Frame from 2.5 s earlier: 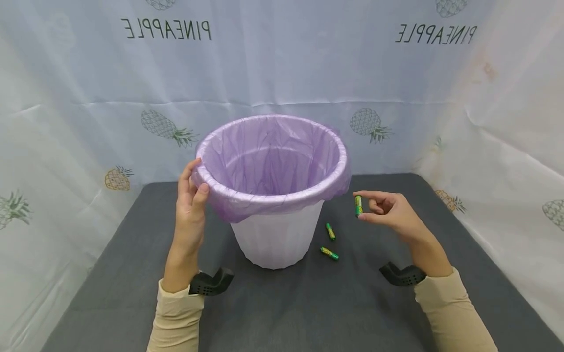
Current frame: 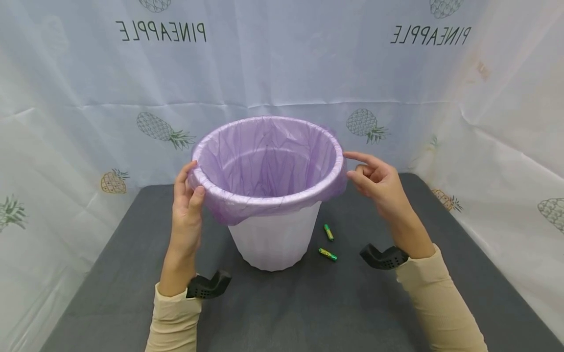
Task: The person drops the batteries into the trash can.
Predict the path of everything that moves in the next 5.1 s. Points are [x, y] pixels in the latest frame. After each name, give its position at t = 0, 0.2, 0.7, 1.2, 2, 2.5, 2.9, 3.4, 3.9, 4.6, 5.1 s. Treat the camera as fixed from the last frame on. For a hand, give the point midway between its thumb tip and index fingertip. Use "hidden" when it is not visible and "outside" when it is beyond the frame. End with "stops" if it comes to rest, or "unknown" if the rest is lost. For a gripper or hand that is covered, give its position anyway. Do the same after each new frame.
right hand: [347, 164] [350, 177] [349, 200] [345, 212] [340, 216] [338, 223] [334, 230] stops

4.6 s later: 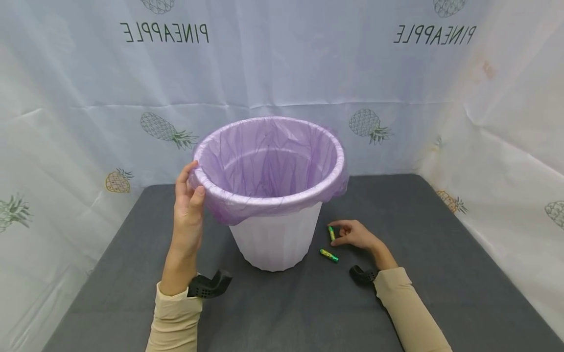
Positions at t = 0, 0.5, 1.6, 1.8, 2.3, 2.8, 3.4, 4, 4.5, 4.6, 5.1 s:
green and yellow battery: [331, 234] [334, 231] [343, 217] [344, 214] [349, 209] [355, 203] [363, 191] [365, 177] [357, 160] [355, 157] [341, 153]
right hand: [332, 237] [333, 234] [344, 220] [345, 218] [349, 213] [355, 206] [362, 195] [364, 180] [356, 163] [353, 160] [339, 156]

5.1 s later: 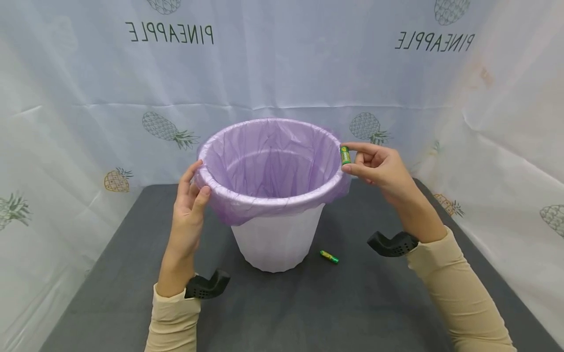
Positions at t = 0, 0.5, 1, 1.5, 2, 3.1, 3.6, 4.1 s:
right hand: [343, 158] [339, 158] [343, 158] [352, 166] [356, 184] [351, 216] [345, 230] [343, 240]

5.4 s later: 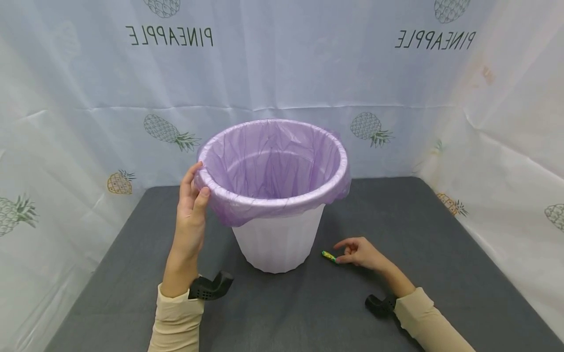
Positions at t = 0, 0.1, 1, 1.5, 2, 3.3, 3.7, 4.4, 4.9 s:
green and yellow battery: [330, 257] [330, 257] [334, 257] [337, 251] [343, 234] [353, 214] [355, 208] [363, 198] [366, 186]
right hand: [338, 258] [337, 259] [341, 262] [343, 256] [351, 240] [361, 220] [365, 215] [374, 203] [376, 192]

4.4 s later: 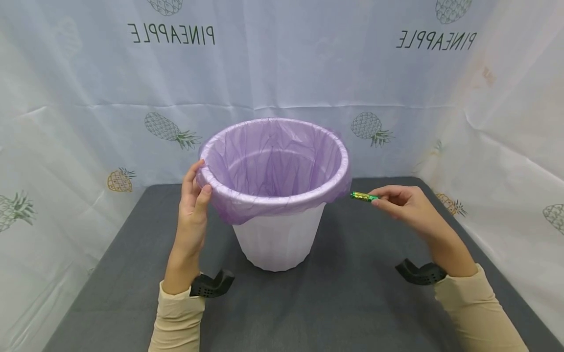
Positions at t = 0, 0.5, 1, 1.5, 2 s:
green and yellow battery: [364, 197] [367, 185] [365, 175] [351, 168] hidden
right hand: [375, 202] [377, 191] [376, 182] [361, 175] unknown

